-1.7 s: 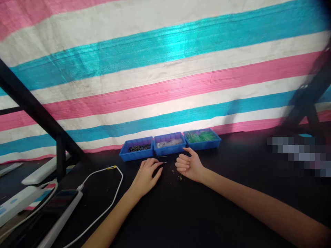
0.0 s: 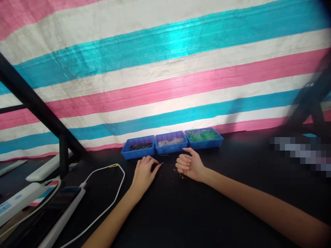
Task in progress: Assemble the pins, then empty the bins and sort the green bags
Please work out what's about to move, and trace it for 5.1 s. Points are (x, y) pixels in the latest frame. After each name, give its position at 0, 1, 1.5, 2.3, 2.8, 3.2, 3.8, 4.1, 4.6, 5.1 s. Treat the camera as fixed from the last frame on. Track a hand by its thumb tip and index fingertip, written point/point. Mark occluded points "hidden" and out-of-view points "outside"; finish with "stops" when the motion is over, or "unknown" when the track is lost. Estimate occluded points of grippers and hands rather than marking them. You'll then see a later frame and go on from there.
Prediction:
thin metal pin: (161, 164) (161, 164) (160, 163) (166, 164) (165, 165) (167, 168) (146, 150) hidden hidden hidden
left hand: (160, 164)/(158, 166) (160, 164)/(158, 165) (159, 164)/(156, 165) (164, 166)/(163, 164) (163, 166)/(163, 166) (167, 170)/(168, 169) (147, 155)/(146, 150) (138, 151)/(135, 144) (165, 172)/(166, 157) (165, 170)/(167, 159)
right hand: (183, 150)/(192, 161) (182, 149)/(193, 161) (182, 150)/(192, 162) (170, 162)/(167, 161) (167, 168)/(167, 169) (168, 165)/(169, 168) (169, 160)/(169, 165) (168, 162)/(169, 167) stops

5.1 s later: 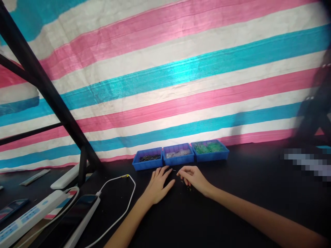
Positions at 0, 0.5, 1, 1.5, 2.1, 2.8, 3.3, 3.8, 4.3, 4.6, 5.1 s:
blue plastic bin: (210, 151) (210, 151) (210, 151) (210, 151) (210, 151) (210, 151) (210, 151) (209, 150) (221, 167) (221, 168) (217, 178)
pile of green bags: (209, 148) (209, 148) (209, 148) (209, 148) (209, 148) (209, 148) (209, 148) (208, 147) (221, 165) (220, 166) (214, 188)
thin metal pin: (174, 170) (168, 173) (176, 173) (175, 174) (154, 161) hidden hidden hidden hidden hidden hidden
left hand: (174, 181)/(175, 170) (167, 175)/(169, 174) (173, 179)/(176, 172) (174, 177)/(175, 175) (156, 164)/(156, 160) (176, 187)/(173, 190) (175, 184)/(171, 189) (177, 182)/(172, 189) (178, 182)/(172, 189) (183, 186)/(186, 186) (204, 206)/(207, 183)
right hand: (179, 172)/(179, 177) (180, 171)/(178, 176) (178, 173)/(176, 172) (178, 174)/(177, 176) (178, 171)/(179, 175) (175, 176)/(177, 179) (192, 161)/(189, 159) (222, 157)/(221, 150) (236, 158)/(235, 155) (234, 161)/(230, 160) (224, 187)/(216, 170)

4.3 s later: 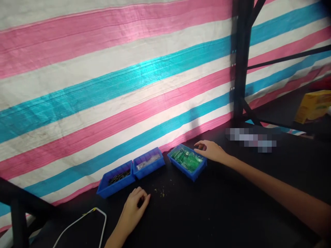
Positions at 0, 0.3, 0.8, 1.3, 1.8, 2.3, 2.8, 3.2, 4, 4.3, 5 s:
blue plastic bin: (187, 162) (186, 164) (179, 179) (177, 172) (175, 175) (178, 167) (182, 159) (189, 149) (189, 152) (186, 152) (183, 152)
pile of green bags: (187, 160) (186, 162) (178, 189) (176, 180) (174, 189) (183, 195) (186, 192) stops
left hand: (150, 194)/(146, 204) (154, 198)/(157, 196) (173, 210)/(173, 186) (159, 200)/(157, 184) (162, 204)/(155, 181) (166, 210)/(161, 184) (159, 207)/(160, 186) (155, 199)/(157, 195) (164, 207)/(163, 186) (165, 222)/(163, 190) (173, 216)/(166, 181)
right hand: (196, 150)/(195, 148) (194, 155)/(192, 154) (184, 185)/(175, 172) (183, 181)/(181, 159) (184, 190)/(177, 162) (184, 178)/(181, 154) (189, 161)/(186, 145) (198, 139)/(197, 134) (195, 152)/(193, 147) (189, 144)/(189, 140) (192, 153)/(192, 147)

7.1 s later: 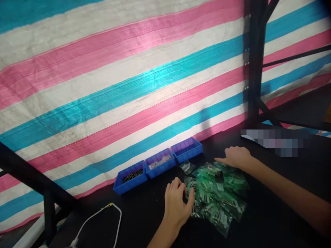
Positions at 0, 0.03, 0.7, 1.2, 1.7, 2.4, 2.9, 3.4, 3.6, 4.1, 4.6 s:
blue plastic bin: (160, 163) (160, 163) (160, 163) (160, 163) (163, 166) (169, 195) (176, 198) (179, 184) (178, 182) (179, 177) (176, 189)
pile of green bags: (216, 193) (216, 193) (208, 197) (189, 213) stops
pile of clear bags: (160, 162) (160, 162) (160, 162) (160, 162) (161, 165) (165, 198) (173, 194) (175, 201) (177, 202) (178, 223) (178, 223)
left hand: (190, 189)/(187, 197) (191, 190)/(187, 200) (183, 184)/(181, 174) (167, 177)/(162, 164) (171, 181)/(165, 165) (185, 207)/(178, 201) (184, 217)/(184, 213) (174, 203)/(167, 187) (167, 196)/(161, 184) (167, 195)/(161, 181) (170, 207)/(178, 200)

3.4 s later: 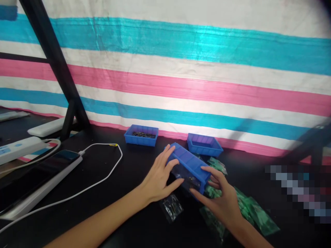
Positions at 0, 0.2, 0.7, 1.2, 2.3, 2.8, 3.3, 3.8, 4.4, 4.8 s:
blue plastic bin: (188, 167) (188, 165) (194, 162) (187, 170) (177, 138) (177, 141) stops
blue plastic bin: (142, 136) (142, 136) (142, 136) (142, 136) (142, 136) (142, 136) (142, 136) (142, 139) (131, 149) (150, 169)
pile of green bags: (241, 207) (241, 207) (241, 207) (241, 207) (241, 207) (267, 210) (229, 196) (217, 192) stops
pile of clear bags: (182, 179) (184, 181) (178, 197) (178, 197) (178, 197) (183, 188) (189, 189) (181, 184) stops
pile of metal pins: (143, 134) (143, 134) (143, 134) (143, 134) (143, 134) (143, 134) (143, 134) (142, 137) (133, 148) (147, 162)
left hand: (181, 180)/(180, 164) (175, 171)/(174, 157) (173, 169)/(172, 155) (177, 181)/(188, 180) (177, 142)/(182, 140) (172, 213)/(188, 177) (189, 185)/(190, 157) (157, 151)/(155, 145) (144, 159)/(145, 165) (161, 198)/(163, 189)
right hand: (194, 188)/(202, 169) (195, 188)/(202, 172) (201, 185)/(211, 170) (212, 169)/(211, 158) (231, 164)/(234, 165) (248, 210)/(239, 190) (222, 186)/(222, 170) (206, 175)/(202, 170) (159, 193)/(156, 175) (157, 173)/(166, 157)

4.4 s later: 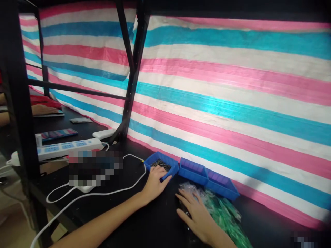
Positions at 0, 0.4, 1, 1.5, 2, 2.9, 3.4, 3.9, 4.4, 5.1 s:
blue plastic bin: (161, 166) (177, 185) (175, 189) (186, 180) (170, 165) (170, 157) stops
pile of metal pins: (161, 165) (173, 180) (168, 218) (171, 203) stops
left hand: (171, 177)/(170, 182) (184, 211)/(185, 205) (174, 198)/(178, 187) (172, 186)/(173, 173) (171, 178)/(177, 178) (175, 163)/(179, 163) (188, 170)/(196, 172) (192, 174)/(198, 172) outside (204, 211)/(200, 203)
right hand: (178, 211)/(175, 195) (183, 189)/(188, 180) (178, 213)/(176, 189) (190, 199)/(193, 179) (213, 184)/(215, 171) (234, 198)/(234, 188) (238, 198)/(237, 190) (234, 200)/(238, 188) (227, 205)/(229, 199) (221, 197)/(216, 204)

